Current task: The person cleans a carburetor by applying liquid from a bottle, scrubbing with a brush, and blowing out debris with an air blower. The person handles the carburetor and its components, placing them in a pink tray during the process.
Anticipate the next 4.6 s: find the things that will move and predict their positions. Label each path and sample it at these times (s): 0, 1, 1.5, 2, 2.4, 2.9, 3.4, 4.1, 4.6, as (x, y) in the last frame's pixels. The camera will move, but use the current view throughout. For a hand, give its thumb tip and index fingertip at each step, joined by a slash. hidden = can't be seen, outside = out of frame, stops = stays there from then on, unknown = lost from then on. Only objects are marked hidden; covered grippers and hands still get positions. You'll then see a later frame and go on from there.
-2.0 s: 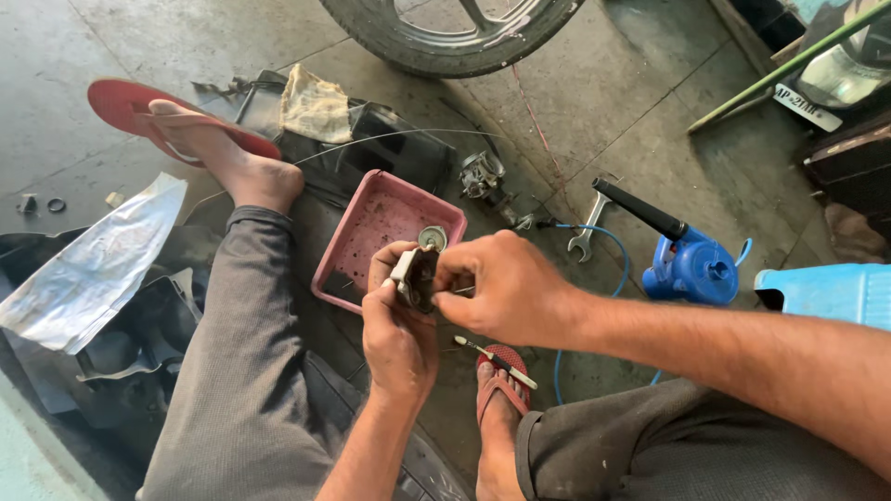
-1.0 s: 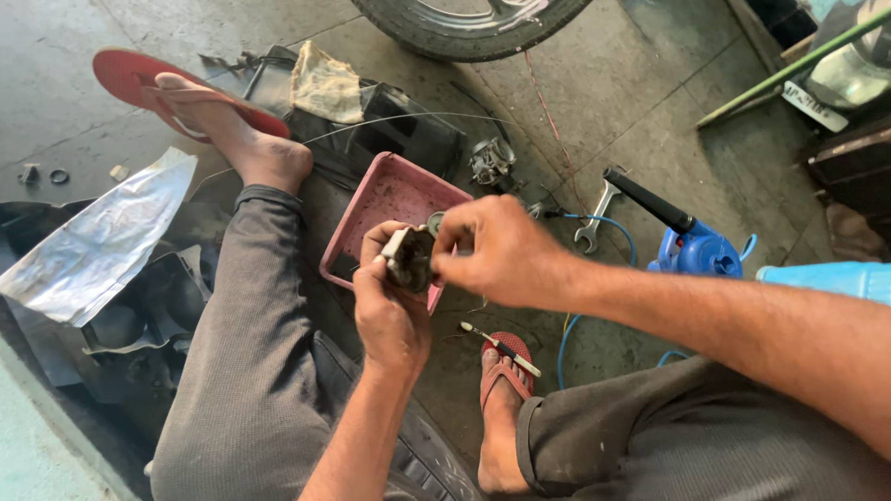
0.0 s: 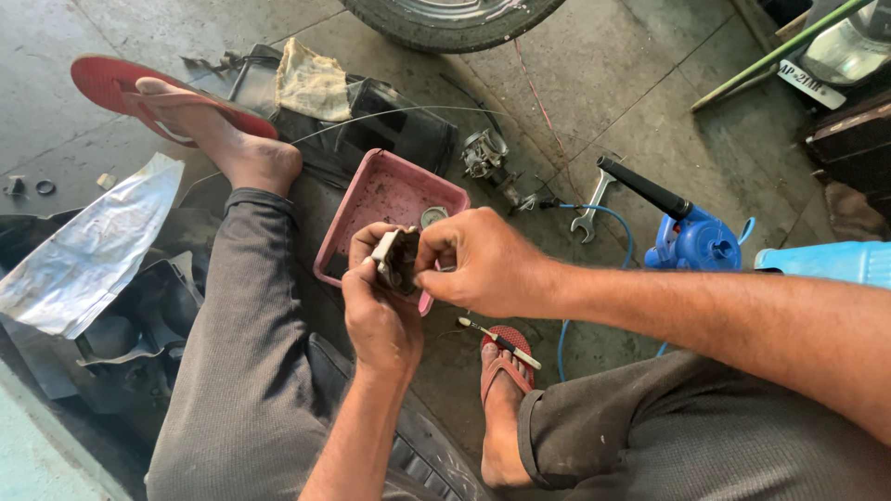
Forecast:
dirty metal carburetor float bowl: (397, 260) (399, 254) (409, 250) (405, 249) (408, 246) (401, 236) (396, 221) (403, 208) (391, 204)
thin metal scraper blade: (440, 267) (449, 243) (453, 232) (448, 243) (450, 238) hidden hidden hidden hidden
left hand: (368, 263)/(387, 231) (365, 239)/(391, 229) (370, 237)/(395, 225) (370, 236)/(395, 222) (370, 232)/(398, 221) (366, 230)/(392, 215) (364, 211)/(387, 197) (375, 180)/(405, 172) (357, 190)/(387, 176)
right hand: (426, 275)/(430, 271) (426, 259)/(430, 254) (440, 238)/(441, 232) (435, 251)/(434, 244) (436, 247)/(439, 237) (426, 263)/(426, 254) (415, 243)/(414, 239) (433, 208)/(431, 195) (418, 218)/(419, 210)

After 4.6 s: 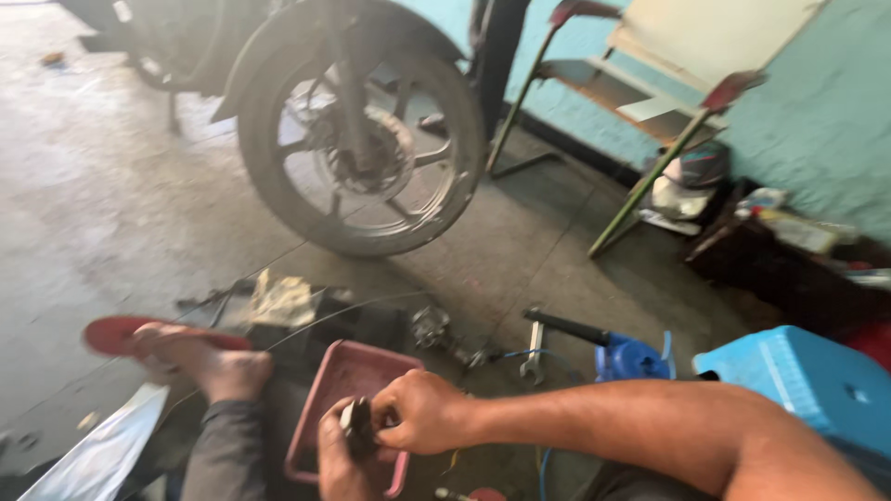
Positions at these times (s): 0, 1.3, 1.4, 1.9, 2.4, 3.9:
dirty metal carburetor float bowl: (358, 426) (358, 444) (359, 443) (354, 430) (356, 429) (356, 437)
left hand: (325, 421)/(352, 399) (330, 437)/(349, 419) stops
right hand: (380, 439)/(382, 429) (382, 427)/(381, 416) (384, 433)/(385, 425) (376, 447)/(375, 446) (380, 435)/(384, 426) (377, 457)/(379, 456)

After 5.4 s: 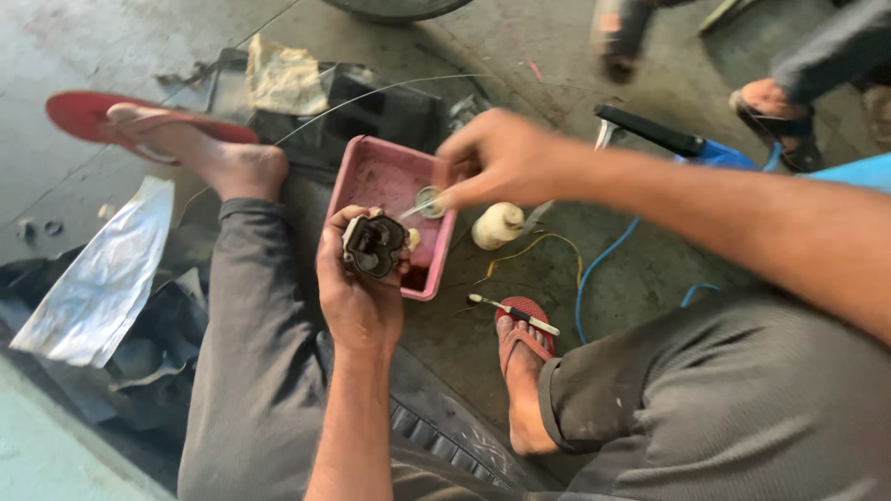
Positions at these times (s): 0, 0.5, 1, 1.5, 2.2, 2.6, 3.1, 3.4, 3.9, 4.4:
dirty metal carburetor float bowl: (373, 245) (392, 242) (372, 253) (386, 248) (389, 246) (387, 245) (381, 241) (372, 247) (384, 243) (365, 246)
white and black toothbrush: (515, 312) (515, 312) (515, 312) (517, 293) (474, 254) (468, 243) (472, 242) (473, 208) (457, 205) (472, 210)
thin metal scraper blade: (425, 207) (516, 295) (505, 285) (492, 275) stops
left hand: (328, 230)/(361, 212) (364, 229)/(386, 217) (339, 238)/(368, 232) (349, 228)/(383, 227) (361, 228)/(385, 222) (359, 228)/(384, 222) (349, 225)/(374, 216) (342, 231)/(365, 221) (355, 231)/(374, 218) (336, 241)/(355, 220)
right hand: (449, 207)/(450, 199) (525, 299)/(525, 291) (496, 305)/(497, 298) (526, 319)/(521, 306) (473, 285)/(454, 271) (465, 276)/(449, 263) (470, 262)/(459, 260) (484, 245)/(468, 241) (460, 257)/(438, 240) (478, 246)/(464, 235)

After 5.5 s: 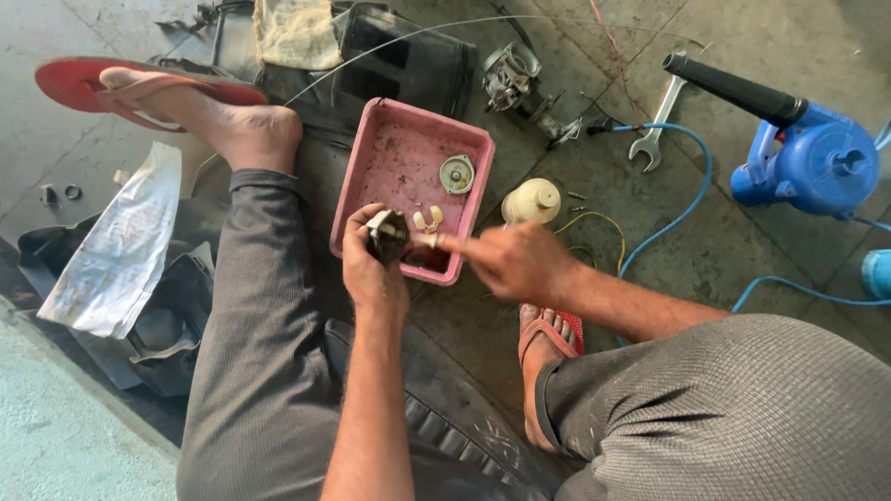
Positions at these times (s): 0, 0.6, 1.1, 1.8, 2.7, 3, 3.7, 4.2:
dirty metal carburetor float bowl: (387, 235) (366, 236) (367, 235) (373, 237) (366, 233) (395, 236) (366, 235) (354, 231)
white and black toothbrush: (448, 244) (478, 223) (471, 243) (445, 248) (470, 237) (447, 252) (467, 226) (467, 266)
left hand: (362, 227)/(379, 208) (331, 227)/(354, 209) (330, 222)/(356, 209) (342, 225)/(363, 213) (334, 226)/(352, 204) (362, 224)/(379, 209) (335, 224)/(355, 209) (315, 223)/(343, 205)
right hand: (469, 255)/(439, 233) (500, 229)/(478, 217) (501, 248)/(475, 239) (473, 259)/(440, 246) (490, 252)/(469, 236) (479, 259)/(454, 247) (493, 239)/(470, 225) (470, 274)/(461, 261)

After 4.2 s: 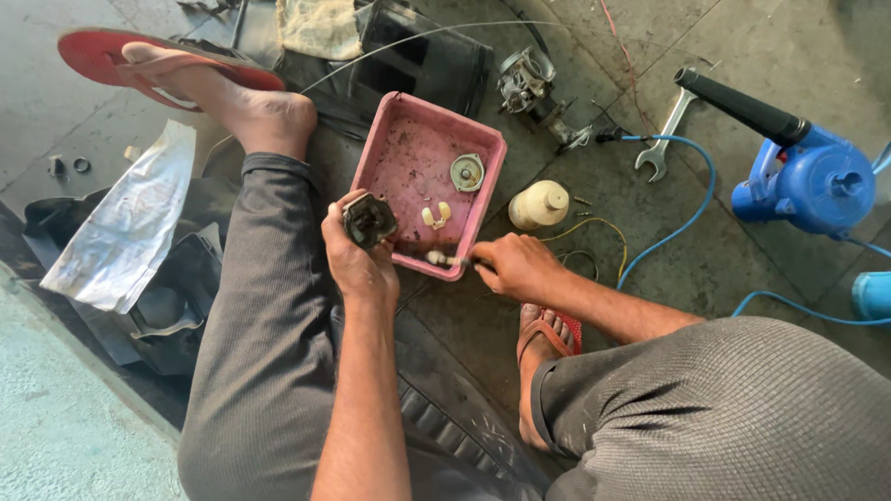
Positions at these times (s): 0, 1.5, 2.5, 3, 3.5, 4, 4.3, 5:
dirty metal carburetor float bowl: (368, 220) (385, 222) (408, 215) (427, 204) (430, 196) (410, 212) (413, 203) (414, 203)
white and black toothbrush: (475, 262) (461, 256) (524, 237) (505, 277) stops
thin metal scraper blade: hidden hidden hidden (581, 249) (566, 217) (550, 182) (538, 156) (524, 127)
left hand: (330, 209)/(358, 193) (341, 207)/(378, 194) (361, 201)/(402, 185) (389, 198)/(418, 167) (398, 196)/(416, 155) (377, 192)/(392, 171) (388, 202)/(400, 173) (376, 189)/(398, 165)
right hand: (477, 269)/(468, 257) (510, 264)/(514, 257) (574, 275)/(570, 263) (598, 250)/(589, 238) (462, 209)/(470, 193) (440, 231)/(451, 217) (447, 239)/(443, 218) (458, 229)/(443, 209)

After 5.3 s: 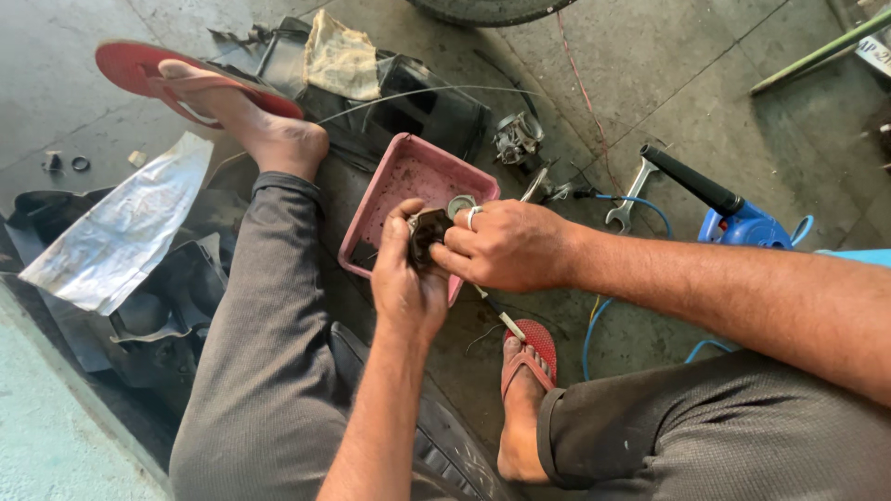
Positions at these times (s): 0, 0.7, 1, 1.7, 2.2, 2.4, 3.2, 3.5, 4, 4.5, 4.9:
thin metal scraper blade: (529, 191) (544, 180) (545, 189) (495, 211) (460, 227) hidden hidden hidden hidden hidden hidden
right hand: (464, 261)/(450, 249) (458, 247)/(456, 234) (465, 249)/(458, 237) (470, 251)/(464, 240) (450, 237)/(438, 224) (453, 240)/(448, 228) (447, 250)/(452, 238) (449, 236)/(453, 229) (451, 237)/(461, 230) (452, 257)/(461, 243) (458, 250)/(460, 242)

